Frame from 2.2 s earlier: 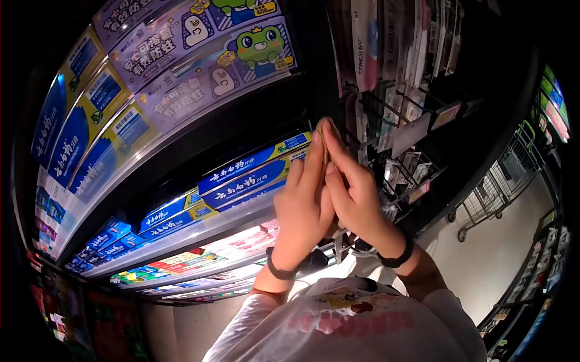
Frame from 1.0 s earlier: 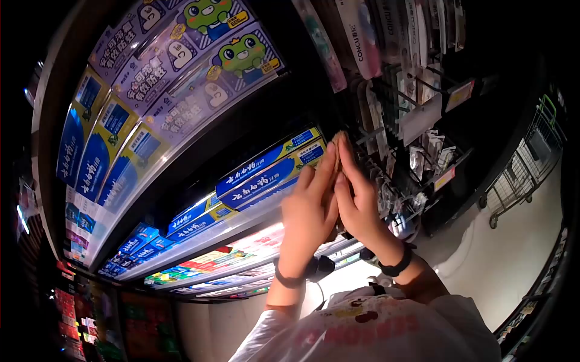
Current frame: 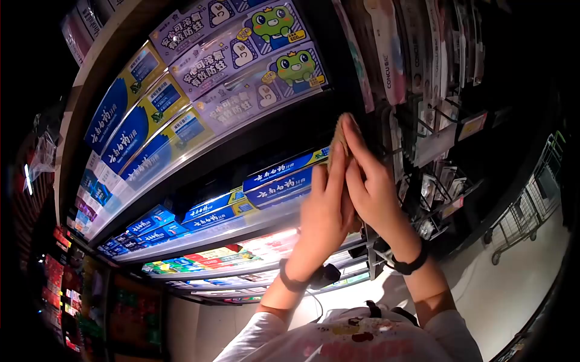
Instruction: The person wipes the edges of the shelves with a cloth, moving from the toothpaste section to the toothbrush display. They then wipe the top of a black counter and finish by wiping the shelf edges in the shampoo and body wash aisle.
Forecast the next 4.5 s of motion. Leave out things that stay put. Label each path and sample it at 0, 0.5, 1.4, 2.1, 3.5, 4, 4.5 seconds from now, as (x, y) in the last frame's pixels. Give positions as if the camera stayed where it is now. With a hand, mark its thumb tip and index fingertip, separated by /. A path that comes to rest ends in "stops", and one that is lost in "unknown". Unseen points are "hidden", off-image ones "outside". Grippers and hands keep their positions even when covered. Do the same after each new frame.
brown cleaning cloth: (343, 145) (341, 162) (263, 149) (266, 161) (326, 136) (309, 150) (307, 153)
left hand: (345, 185)/(338, 139) (327, 171)/(312, 116) (265, 169)/(251, 131) (264, 174)/(250, 137) (332, 163)/(324, 120) (314, 169)/(302, 127) (310, 170)/(297, 124)
right hand: (352, 156)/(349, 113) (326, 122)/(314, 90) (282, 158)/(257, 118) (278, 168)/(258, 122) (343, 146)/(332, 105) (319, 161)/(309, 115) (324, 159)/(314, 114)

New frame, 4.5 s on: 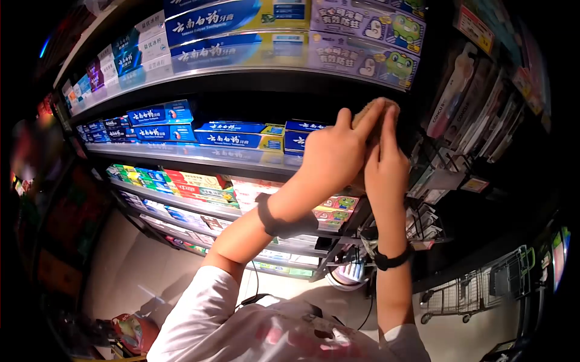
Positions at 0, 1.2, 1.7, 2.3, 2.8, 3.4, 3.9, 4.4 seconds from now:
brown cleaning cloth: (370, 127) (152, 99) (164, 101) (350, 109) (415, 122) (424, 132) (419, 163) (406, 258)
left hand: (364, 140)/(381, 101) (155, 106)/(147, 83) (172, 106)/(160, 77) (341, 122)/(349, 70) (410, 120)/(426, 81) (426, 88)/(434, 39) (427, 115)/(438, 71) (395, 260)/(417, 239)
right hand: (376, 140)/(392, 104) (158, 107)/(159, 78) (169, 108)/(172, 73) (357, 120)/(367, 73) (419, 109)/(430, 73) (442, 70)/(441, 33) (433, 110)/(444, 67) (402, 263)/(413, 230)

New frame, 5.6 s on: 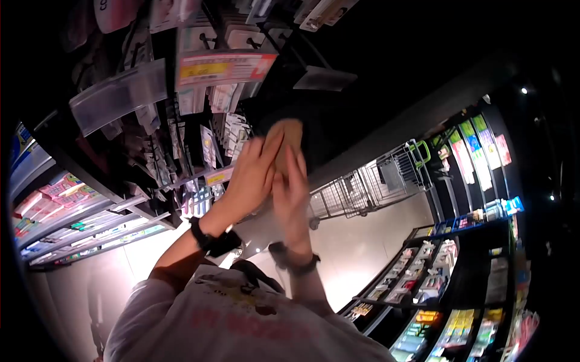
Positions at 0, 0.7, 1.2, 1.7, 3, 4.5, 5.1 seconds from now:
brown cleaning cloth: (285, 145) (310, 66) (296, 74) (304, 70) (326, 84) (364, 137) (342, 154)
left hand: (272, 164)/(281, 133) (301, 113)/(303, 88) (301, 112)/(302, 86) (300, 123)/(300, 96) (325, 89)/(334, 82) (354, 166)/(363, 130) (331, 161)/(342, 146)
right hand: (277, 171)/(289, 143) (271, 123)/(293, 95) (274, 109)/(280, 96) (274, 114)/(285, 89) (266, 116)/(273, 105) (346, 169)/(355, 147) (333, 161)/(348, 154)

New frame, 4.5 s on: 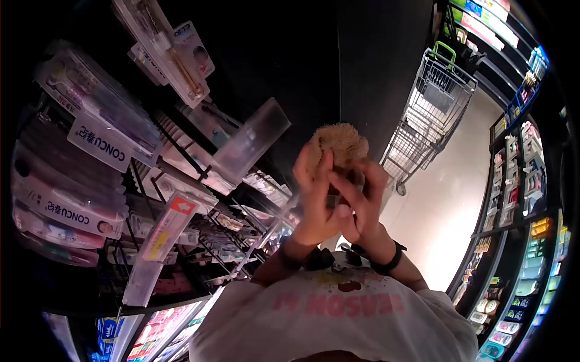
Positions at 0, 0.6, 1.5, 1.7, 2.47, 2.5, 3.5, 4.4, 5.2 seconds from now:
brown cleaning cloth: (338, 149) (340, 169) (351, 159) (348, 170) (379, 185) (384, 183) (430, 150) (436, 12) outside
left hand: (350, 188)/(329, 145) (336, 183)/(331, 166) (336, 178)/(337, 159) (331, 183)/(325, 166) (366, 171)/(352, 181) (371, 168)/(357, 179) (414, 158)/(408, 149) (426, 4)/outside outside
right hand: (337, 206)/(336, 169) (337, 181)/(343, 169) (370, 151)/(377, 128) (363, 161)/(371, 146) (396, 188)/(394, 180) (402, 187)/(400, 177) (428, 120)/(426, 109) outside outside

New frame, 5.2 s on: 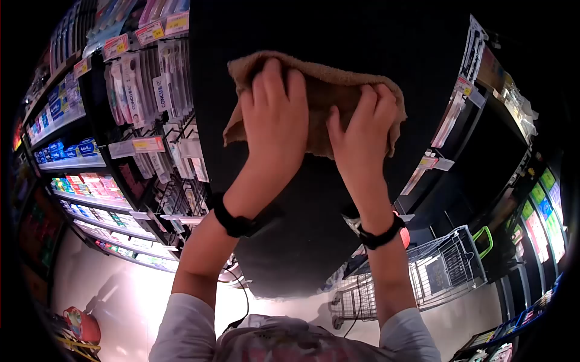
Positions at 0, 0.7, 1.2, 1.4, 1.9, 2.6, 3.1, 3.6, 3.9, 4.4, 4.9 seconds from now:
brown cleaning cloth: (317, 104) (317, 156) (343, 139) (366, 84) (343, 158) (321, 191) (295, 189) (350, 176) (370, 170) (368, 184) (382, 174)
left hand: (296, 97)/(289, 71) (310, 167)/(305, 137) (338, 159)/(335, 127) (361, 103)/(363, 64) (337, 174)/(340, 144) (314, 207)/(313, 187) (295, 200)/(283, 177) (350, 192)/(342, 166) (371, 189)/(370, 165) (369, 197)/(364, 174) (381, 189)/(381, 165)
right hand: (337, 107)/(359, 83) (317, 165)/(330, 138) (347, 148)/(357, 120) (370, 98)/(378, 67) (346, 169)/(350, 145) (324, 199)/(324, 180) (295, 199)/(292, 183) (360, 187)/(363, 171) (377, 186)/(380, 170) (379, 200)/(379, 184) (388, 194)/(394, 177)

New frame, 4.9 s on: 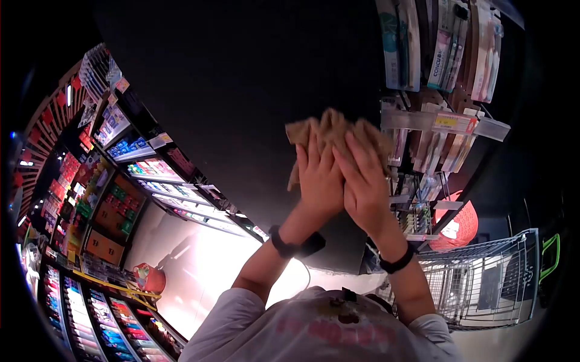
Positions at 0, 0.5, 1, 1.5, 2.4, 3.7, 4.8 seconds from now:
brown cleaning cloth: (335, 143) (337, 136) (331, 161) (329, 161) (326, 163) (281, 96) (343, 163)
left hand: (352, 163)/(342, 129) (346, 162)/(338, 129) outside outside (137, 296)/(137, 294) (288, 111)/(237, 72) (359, 177)/(340, 141)
right hand: (342, 171)/(332, 147) (335, 164)/(323, 136) (326, 170)/(318, 141) (324, 167)/(319, 138) (321, 170)/(322, 137) (306, 130)/(289, 90) (364, 189)/(380, 151)

